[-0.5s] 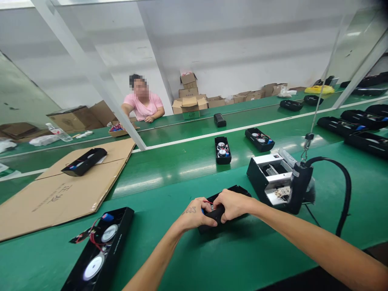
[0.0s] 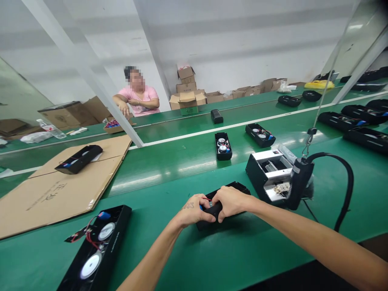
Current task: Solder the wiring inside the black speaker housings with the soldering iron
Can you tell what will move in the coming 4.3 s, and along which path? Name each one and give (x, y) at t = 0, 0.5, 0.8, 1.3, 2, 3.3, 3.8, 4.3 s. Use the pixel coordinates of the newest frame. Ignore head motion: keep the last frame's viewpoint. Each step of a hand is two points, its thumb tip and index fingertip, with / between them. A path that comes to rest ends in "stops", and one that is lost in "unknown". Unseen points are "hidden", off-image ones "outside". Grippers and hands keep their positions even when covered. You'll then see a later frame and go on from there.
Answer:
black speaker housing: (222, 205) (223, 206) (223, 206) (226, 215) (225, 214) (229, 219) (226, 218) (232, 217)
black corded soldering iron: (298, 184) (298, 184) (298, 184) (298, 184) (355, 178) (282, 211) (278, 213) (318, 170)
left hand: (214, 220)/(208, 217) (215, 223)/(209, 217) (215, 223)/(209, 217) (212, 233)/(216, 233) (211, 229)/(215, 229) (216, 237)/(222, 236) (215, 235)/(220, 235) (220, 236)/(225, 236)
right hand: (220, 224)/(218, 212) (219, 223)/(216, 214) (218, 223)/(217, 214) (289, 195)/(299, 185) (309, 172)/(321, 171) (253, 211)/(258, 201) (259, 209)/(262, 198) (291, 173)/(298, 170)

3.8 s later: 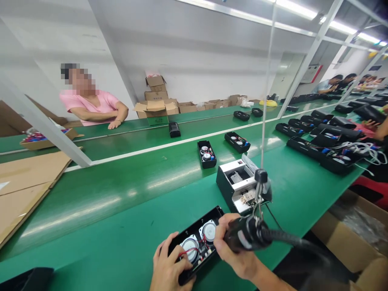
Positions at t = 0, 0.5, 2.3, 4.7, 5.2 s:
black speaker housing: (198, 244) (208, 246) (188, 257) (161, 172) (161, 172)
black speaker housing: (27, 280) (27, 280) (27, 280) (27, 280) outside
black corded soldering iron: (242, 234) (271, 180) (227, 242) hidden hidden
left hand: (185, 272)/(190, 270) (192, 271)/(197, 269) (198, 273)/(200, 272) outside (151, 279)/(146, 253)
right hand: (226, 233)/(229, 218) (252, 185)/(258, 182) (197, 256)/(202, 236) unknown

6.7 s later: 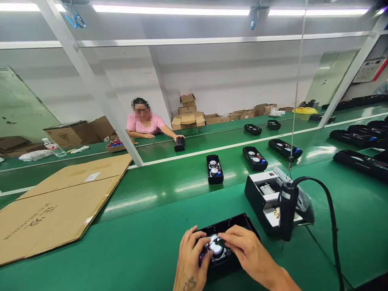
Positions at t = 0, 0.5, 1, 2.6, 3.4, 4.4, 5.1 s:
black corded soldering iron: (287, 210) (287, 210) (287, 210) (287, 210) (324, 199) (252, 234) (245, 252)
left hand: (213, 248)/(211, 242) (212, 276)/(217, 244) (213, 272)/(223, 248) (214, 264)/(218, 246) (219, 264)/(224, 259) (228, 269)/(233, 261) unknown
right hand: (227, 241)/(216, 240) (230, 258)/(225, 263) (236, 271)/(229, 267) (238, 227)/(233, 212) (294, 198)/(302, 194) (227, 252)/(231, 233) (223, 279)/(225, 244)

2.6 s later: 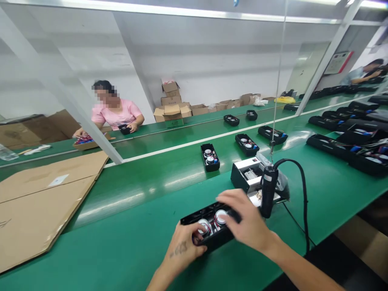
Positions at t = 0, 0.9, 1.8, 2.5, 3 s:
black corded soldering iron: (268, 191) (298, 180) (235, 219) (229, 237) (301, 178)
left hand: (202, 250)/(206, 233) (207, 249)/(212, 244) (216, 252)/(220, 244) unknown
right hand: (223, 214)/(218, 201) (273, 181)/(280, 177) (211, 240)/(216, 221) (208, 266)/(210, 232) (276, 174)/(282, 174)

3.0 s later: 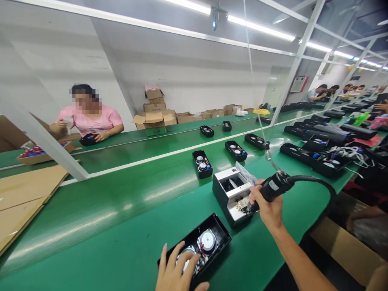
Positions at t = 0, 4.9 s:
black corded soldering iron: (273, 188) (251, 200)
right hand: (251, 185)/(257, 184) (194, 235)/(186, 238)

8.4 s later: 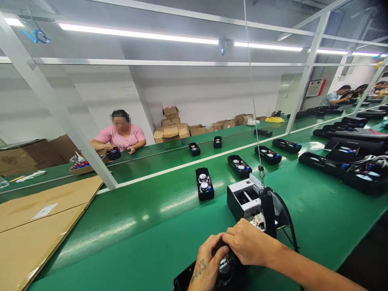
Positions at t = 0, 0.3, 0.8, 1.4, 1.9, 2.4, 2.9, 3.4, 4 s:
black speaker housing: (212, 268) (210, 278) stops
small green circuit board: (217, 248) (214, 251) (212, 254) (213, 256) (213, 260) (215, 262) (214, 253) (215, 253) (218, 249)
left hand: (228, 246)/(229, 238) (207, 253)/(206, 242) (199, 257)/(201, 253) (201, 253)/(204, 253) (198, 254)/(200, 259) (198, 250)/(201, 248) (211, 257)/(213, 243) (213, 253)/(215, 249) (219, 259)/(219, 247)
right hand: (234, 243)/(228, 246) (217, 262)/(209, 239) (209, 258)/(206, 246) (212, 256)/(208, 246) (213, 263)/(207, 252) (213, 272)/(207, 257) (221, 250)/(212, 233) (222, 249)/(220, 257) (218, 243)/(218, 244)

